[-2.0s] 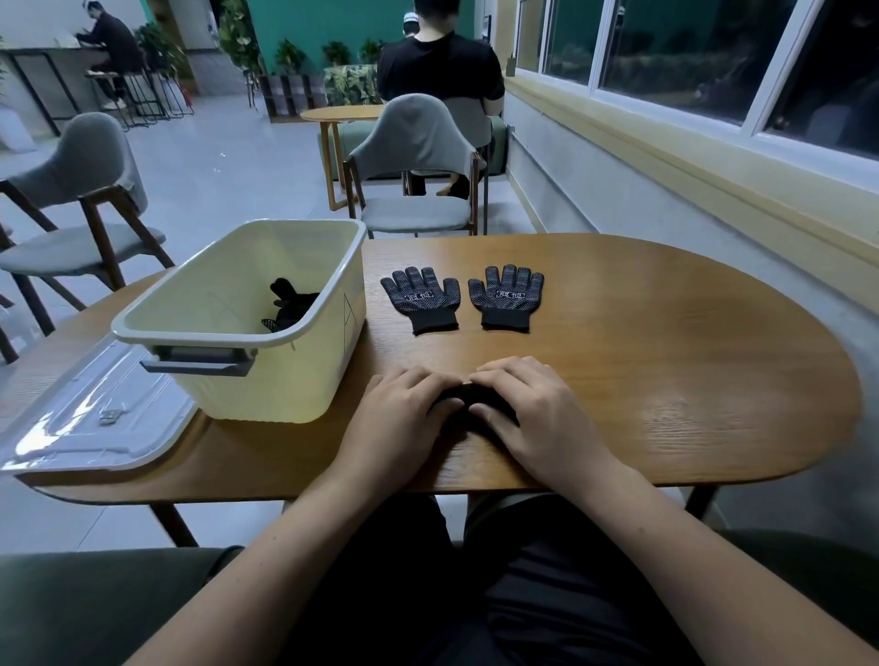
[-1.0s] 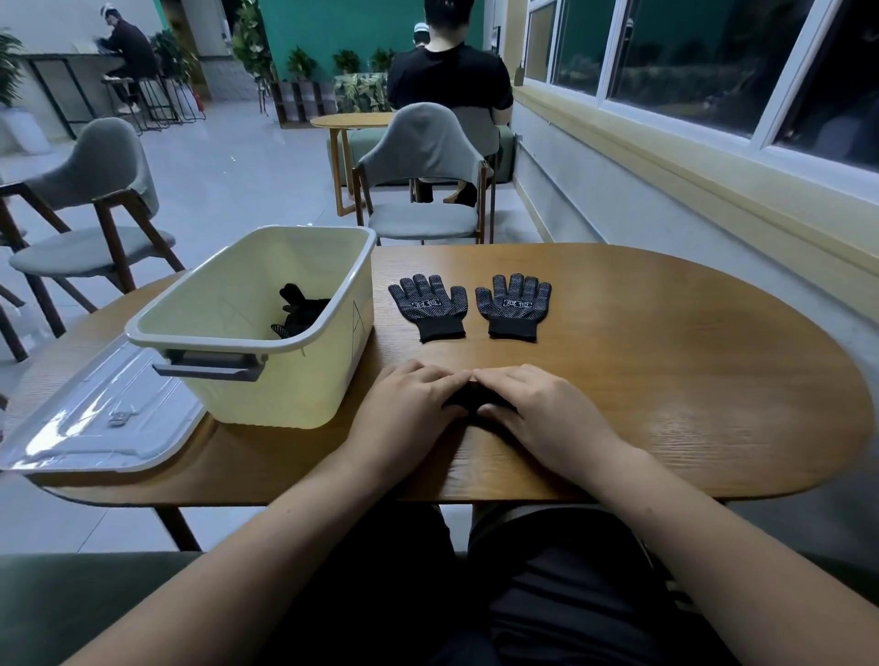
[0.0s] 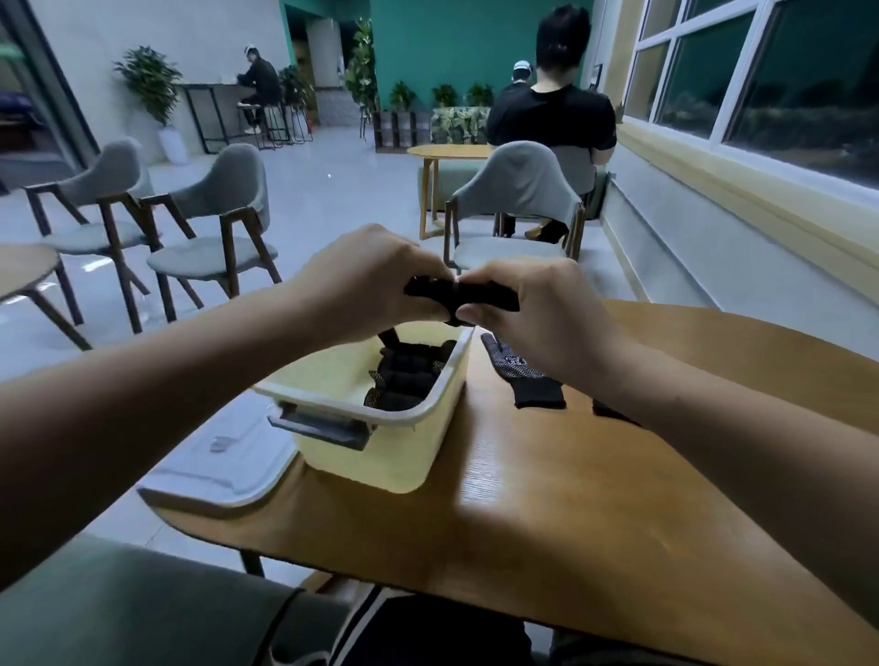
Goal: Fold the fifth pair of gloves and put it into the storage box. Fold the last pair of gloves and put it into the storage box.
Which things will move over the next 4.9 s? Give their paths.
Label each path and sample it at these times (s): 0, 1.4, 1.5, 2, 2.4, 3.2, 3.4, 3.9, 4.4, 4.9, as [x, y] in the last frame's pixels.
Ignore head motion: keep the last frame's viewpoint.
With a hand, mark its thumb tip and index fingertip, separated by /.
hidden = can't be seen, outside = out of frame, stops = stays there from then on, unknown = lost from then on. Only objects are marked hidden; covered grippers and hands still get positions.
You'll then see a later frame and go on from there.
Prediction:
rolled pair of black gloves: [457, 294] [394, 416] [395, 431] [390, 413] [390, 413] hidden hidden hidden hidden hidden
black dotted work glove: [526, 373] [526, 373] [526, 373] [526, 373] [526, 373] [535, 372] [544, 393] [571, 461] [581, 478] [603, 513]
black dotted work glove: [611, 411] [611, 411] [611, 411] [611, 411] [611, 411] [611, 411] [611, 411] [611, 411] [629, 379] [623, 378]
left hand: [455, 309]/[457, 283] [383, 446]/[398, 422] [376, 448]/[389, 417] [423, 322]/[417, 302] [524, 292]/[516, 275] [527, 425]/[533, 416] [524, 420]/[530, 407] [536, 427]/[533, 415] [552, 445]/[549, 429] [579, 479]/[568, 447]
right hand: [468, 308]/[465, 280] [387, 379]/[406, 390] [387, 362]/[399, 373] [460, 284]/[461, 290] [536, 343]/[543, 343] [550, 423]/[542, 407] [557, 451]/[549, 432] [590, 542]/[574, 514] [631, 423]/[624, 409] [632, 416]/[625, 404]

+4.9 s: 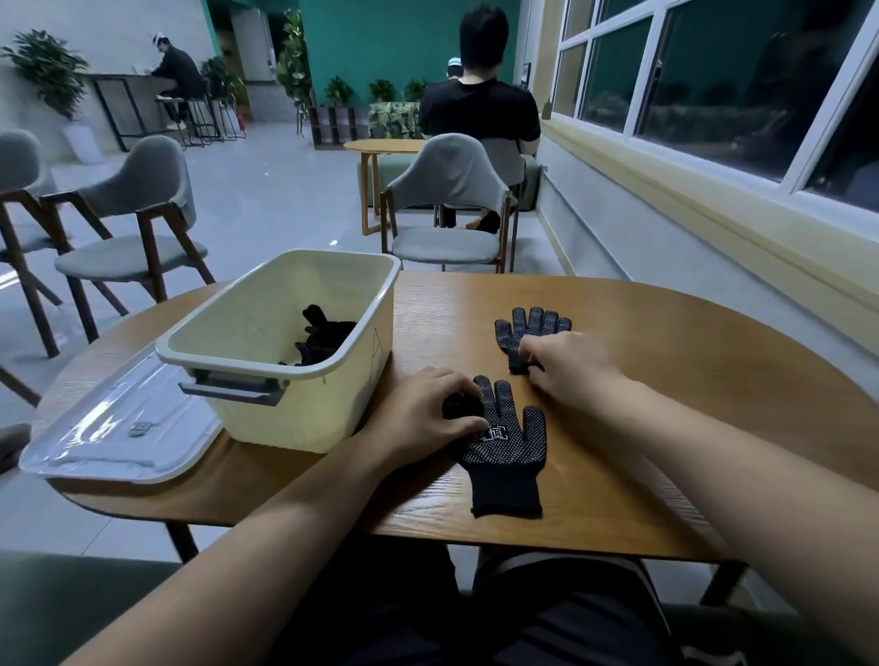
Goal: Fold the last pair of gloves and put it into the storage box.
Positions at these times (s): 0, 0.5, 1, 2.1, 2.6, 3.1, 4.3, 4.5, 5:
black dotted work glove: [500, 444] [520, 515] [520, 515] [520, 515] [520, 515] [520, 515] [520, 515] [520, 515] hidden
black dotted work glove: [529, 336] [498, 345] [474, 333] [506, 360] [500, 417] [500, 423] [497, 434] [492, 435] [486, 446]
left hand: [488, 424]/[480, 399] [490, 342]/[487, 347] [496, 310]/[480, 296] [514, 387]/[518, 370] [494, 470]/[497, 464] [513, 493]/[508, 480] [507, 476]/[508, 435] [494, 479]/[491, 431] [501, 381]/[502, 368]
right hand: [538, 369]/[532, 359] [512, 318]/[512, 308] [497, 294]/[495, 290] [550, 287]/[492, 327] [543, 314]/[502, 345] [533, 321]/[497, 345] [514, 425]/[509, 394] [505, 489]/[519, 437] [500, 505]/[550, 469]

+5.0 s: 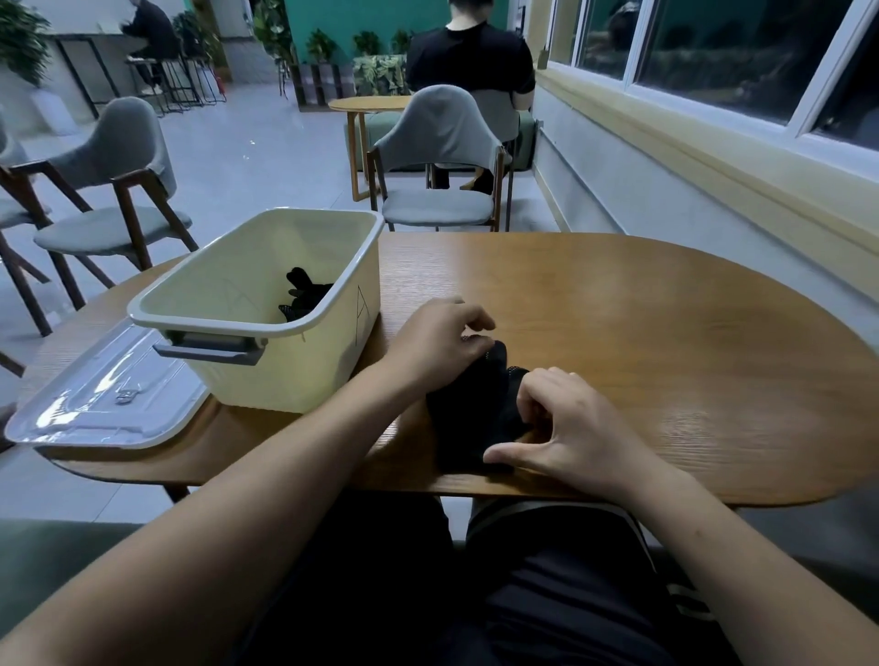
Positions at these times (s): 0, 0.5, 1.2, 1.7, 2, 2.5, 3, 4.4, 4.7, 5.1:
left hand: [489, 337]/[491, 324] [495, 339]/[498, 339] [489, 336]/[500, 320] [501, 337]/[513, 323] [508, 330]/[493, 311] [485, 328]/[477, 327] [474, 322]/[472, 322] [473, 338]/[461, 337] [467, 336]/[465, 334] [446, 329]/[453, 327]
right hand: [488, 457]/[538, 420] [490, 455]/[540, 424] [489, 455]/[539, 426] [487, 457]/[539, 427] [488, 458]/[539, 427] [495, 422]/[502, 401] [486, 442]/[482, 403] stops

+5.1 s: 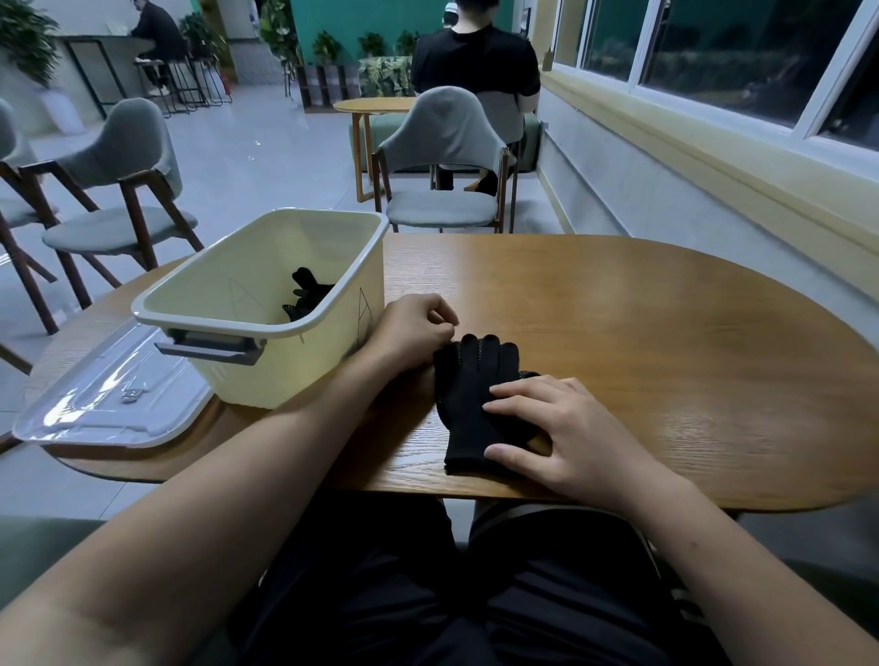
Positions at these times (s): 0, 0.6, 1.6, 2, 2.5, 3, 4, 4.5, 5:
left hand: [450, 331]/[457, 329] [456, 335]/[451, 332] [491, 337]/[488, 331] [477, 333]/[478, 330] [490, 337]/[488, 332] [510, 348]/[509, 340] [515, 341]/[491, 329] [469, 341]/[450, 339] [452, 352]/[442, 333]
right hand: [491, 447]/[487, 406] [491, 448]/[486, 407] [492, 447]/[487, 407] [492, 445]/[486, 407] [492, 447]/[486, 406] [493, 446]/[487, 406] [492, 443]/[482, 404] [510, 419]/[502, 391] [510, 437]/[503, 368]

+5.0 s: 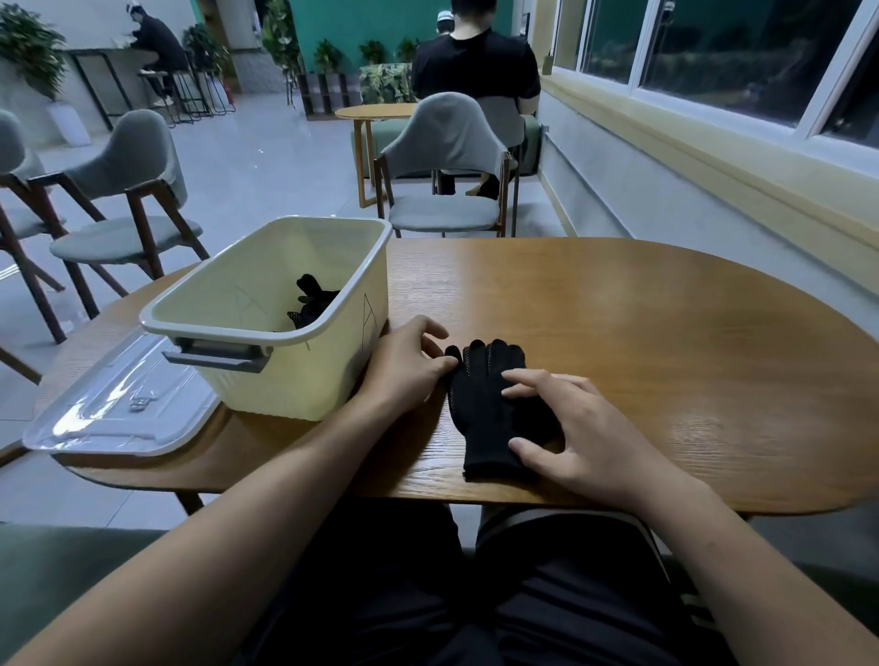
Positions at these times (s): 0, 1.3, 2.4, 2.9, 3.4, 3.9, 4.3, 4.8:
black dotted work glove: [490, 406] [472, 373] [476, 377] [482, 404] [484, 396] stops
left hand: [456, 358]/[447, 338] [449, 409]/[458, 393] [450, 407]/[463, 380] [466, 409]/[457, 385] [490, 440]/[491, 408] [491, 439]/[491, 413] [486, 437]/[494, 403] [482, 465]/[485, 442]
right hand: [516, 442]/[508, 373] [461, 400]/[479, 396] [465, 400]/[476, 404] [504, 418]/[492, 390] [503, 420]/[501, 385] [499, 390]/[495, 358] [507, 439]/[503, 421] [496, 468]/[494, 452]

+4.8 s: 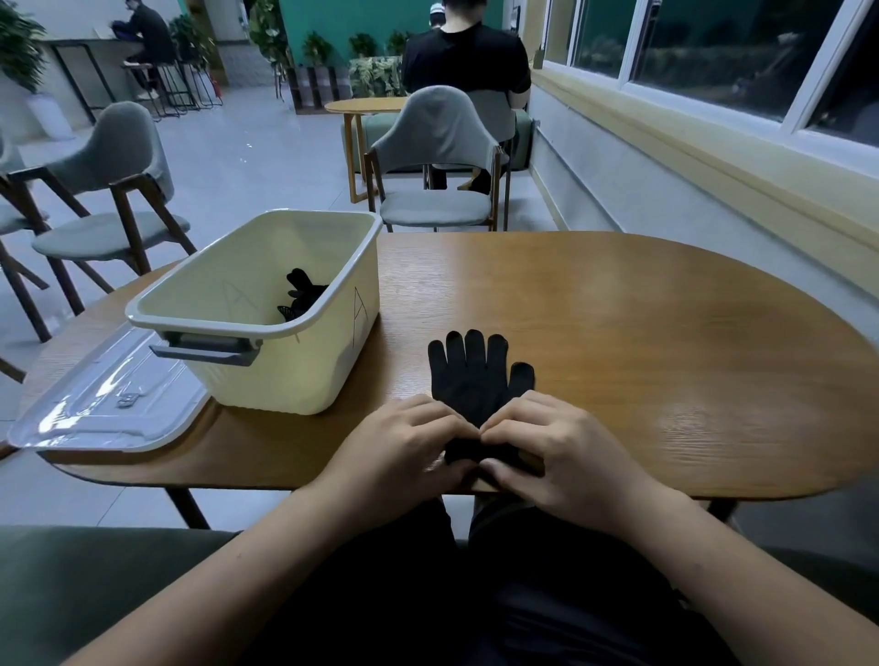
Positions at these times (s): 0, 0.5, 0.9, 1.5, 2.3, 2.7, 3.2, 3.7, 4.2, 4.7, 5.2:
black dotted work glove: [478, 450] [482, 432] [482, 431] [476, 434] [480, 413] [472, 414] [472, 415] [475, 410] [468, 408] stops
black dotted work glove: [475, 384] [475, 373] [472, 376] [471, 375] stops
left hand: [474, 456]/[477, 433] [462, 432]/[471, 406] [470, 422]/[462, 417] [468, 437]/[474, 426] [460, 398]/[446, 392] [464, 422]/[465, 402] [457, 406]/[457, 396] [455, 391]/[449, 391] [461, 417]/[463, 397] [456, 393]/[456, 379] [455, 390]/[448, 394]
right hand: [487, 458]/[485, 443] [493, 428]/[483, 413] [495, 415]/[494, 418] [498, 437]/[490, 432] [500, 397]/[502, 400] [496, 416]/[490, 410] [488, 404]/[483, 397] [492, 389]/[500, 390] [486, 410]/[484, 404] [479, 400]/[485, 395] [495, 402]/[480, 404]

